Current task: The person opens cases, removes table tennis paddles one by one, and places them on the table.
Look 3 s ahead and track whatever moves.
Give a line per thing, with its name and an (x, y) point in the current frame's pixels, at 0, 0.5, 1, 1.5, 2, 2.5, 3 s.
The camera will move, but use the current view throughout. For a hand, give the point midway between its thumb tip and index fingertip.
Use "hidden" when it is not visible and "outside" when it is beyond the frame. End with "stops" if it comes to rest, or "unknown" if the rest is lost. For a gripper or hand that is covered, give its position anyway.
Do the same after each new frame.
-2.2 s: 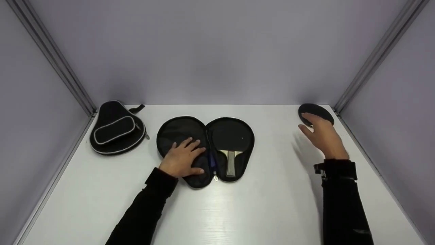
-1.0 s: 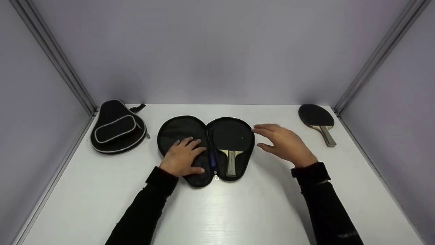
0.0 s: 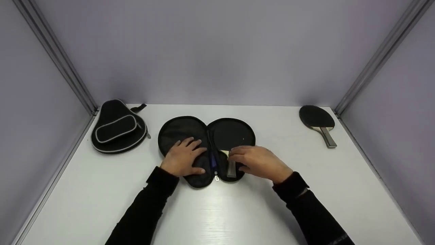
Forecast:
black table tennis paddle: (232, 142) (232, 142) (233, 140) (236, 131) (242, 126) (259, 116) (276, 114)
right hand: (236, 164) (231, 172) (232, 165) (242, 142) (259, 125) (276, 118) (292, 115)

